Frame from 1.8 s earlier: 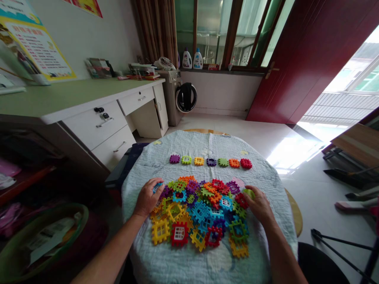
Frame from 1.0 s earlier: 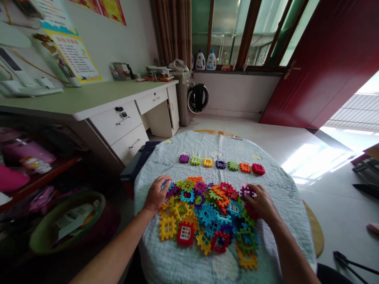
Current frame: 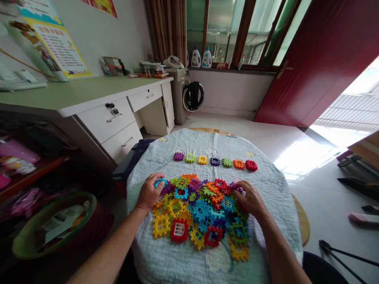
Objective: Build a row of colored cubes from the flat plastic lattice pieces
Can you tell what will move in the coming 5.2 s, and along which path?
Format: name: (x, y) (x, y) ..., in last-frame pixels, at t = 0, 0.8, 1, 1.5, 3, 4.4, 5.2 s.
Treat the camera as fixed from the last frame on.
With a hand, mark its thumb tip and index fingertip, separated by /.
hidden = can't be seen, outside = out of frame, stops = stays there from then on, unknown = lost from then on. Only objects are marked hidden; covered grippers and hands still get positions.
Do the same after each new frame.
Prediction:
purple lattice piece: (236, 188) (232, 186) (228, 187) (227, 190) (218, 190) (218, 190) (180, 153)
left hand: (162, 181)/(164, 178) (163, 182)/(165, 179) (163, 183)/(165, 179) (169, 180)/(170, 176) (190, 187)/(198, 181) (215, 199)/(220, 187) (176, 159)/(183, 151)
right hand: (236, 190)/(233, 189) (233, 192)/(230, 181) (230, 194)/(226, 182) (227, 195)/(225, 183) (217, 198)/(217, 183) (236, 188)/(236, 177) (234, 190)/(233, 184)

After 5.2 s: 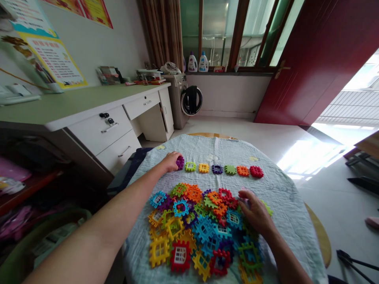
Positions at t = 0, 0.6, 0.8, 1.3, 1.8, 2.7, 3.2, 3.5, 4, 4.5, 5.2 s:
lime green solid piece: (266, 208) (266, 208) (266, 208) (266, 208) (266, 208) (261, 206) (260, 205) (258, 202) (256, 200) (205, 173) (189, 166)
left hand: (175, 168)/(182, 159) (175, 170)/(180, 162) (175, 170)/(180, 161) (175, 171)/(181, 162) (170, 171)/(167, 161) (159, 191)/(159, 190) stops
right hand: (240, 202)/(239, 195) (240, 203)/(237, 196) (240, 203)/(238, 196) (241, 203)/(238, 196) (253, 198)/(249, 190) (260, 210)/(259, 198) (262, 211)/(257, 195) (259, 208)/(257, 193) (255, 205)/(255, 195) (205, 179)/(203, 168) (191, 171)/(190, 163)

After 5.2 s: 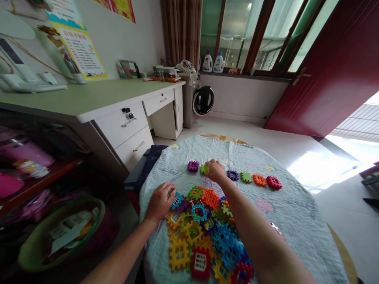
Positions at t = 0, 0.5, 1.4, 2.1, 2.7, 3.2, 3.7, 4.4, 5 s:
light blue round-hole piece: (199, 212) (199, 212) (199, 212) (199, 212) (201, 213) (192, 185) (188, 184) stops
light blue window piece: (176, 200) (176, 200) (176, 200) (176, 200) (176, 200) (176, 200) (176, 200) (172, 191) (173, 190)
left hand: (175, 190)/(176, 191) (175, 191)/(175, 192) (175, 191)/(175, 191) (174, 191)/(175, 192) (205, 223)/(204, 216) (193, 185)/(195, 183) (187, 191)/(191, 177) (172, 191)/(177, 182) (171, 187)/(173, 185)
right hand: (206, 174)/(205, 166) (238, 197)/(234, 186) (268, 213)/(263, 208) (269, 212)/(267, 207) stops

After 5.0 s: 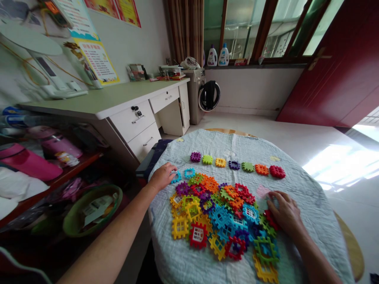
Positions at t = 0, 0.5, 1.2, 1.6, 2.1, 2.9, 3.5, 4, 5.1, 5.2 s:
light blue window piece: (176, 177) (176, 178) (186, 169) (191, 172) (191, 171) (187, 165) (185, 156) stops
left hand: (174, 174)/(177, 173) (167, 180)/(182, 175) (184, 176)/(186, 169) (188, 179)/(192, 168) (188, 177)/(190, 170) (184, 172)/(187, 164) (180, 159)/(186, 154) (181, 160)/(186, 156) (199, 184)/(201, 176) (203, 186)/(202, 175)

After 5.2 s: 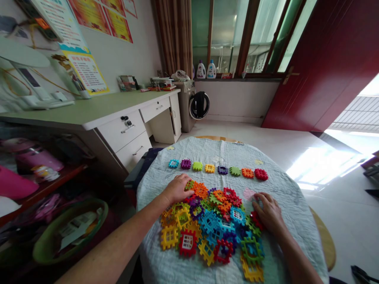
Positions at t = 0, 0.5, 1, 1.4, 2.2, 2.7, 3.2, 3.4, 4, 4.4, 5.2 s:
green lattice piece: (189, 185) (191, 177) (192, 180) stops
orange lattice piece: hidden hidden hidden hidden (204, 191) (204, 191) (202, 191) (206, 190) (213, 189) (209, 188) (206, 191)
left hand: (193, 192)/(192, 182) (189, 180)/(191, 178) (177, 180)/(179, 174) (179, 181)/(182, 179) (180, 182)/(182, 183) (170, 182)/(172, 180) stops
right hand: (255, 201)/(254, 197) (254, 201)/(253, 197) (254, 201)/(254, 197) (254, 201)/(254, 198) (255, 202)/(254, 198) (213, 195)/(206, 190) (205, 191)/(199, 189) (207, 183)/(205, 186) (217, 191)/(213, 185) (209, 194)/(208, 194) (202, 197)/(205, 189)

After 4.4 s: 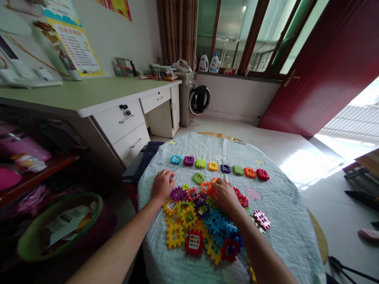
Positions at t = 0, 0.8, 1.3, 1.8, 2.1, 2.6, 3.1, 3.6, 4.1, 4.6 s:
orange lattice piece: (213, 186) (210, 189) (223, 177) (218, 181) (216, 180) (252, 168) (249, 169) stops
right hand: (214, 193)/(213, 193) (207, 195)/(209, 187) (220, 180)/(223, 173) (214, 187)/(219, 182) (215, 186)/(218, 181) (252, 174)/(251, 166) (249, 176)/(247, 170) (255, 178)/(253, 168) (258, 206)/(256, 203) (237, 196)/(232, 186)

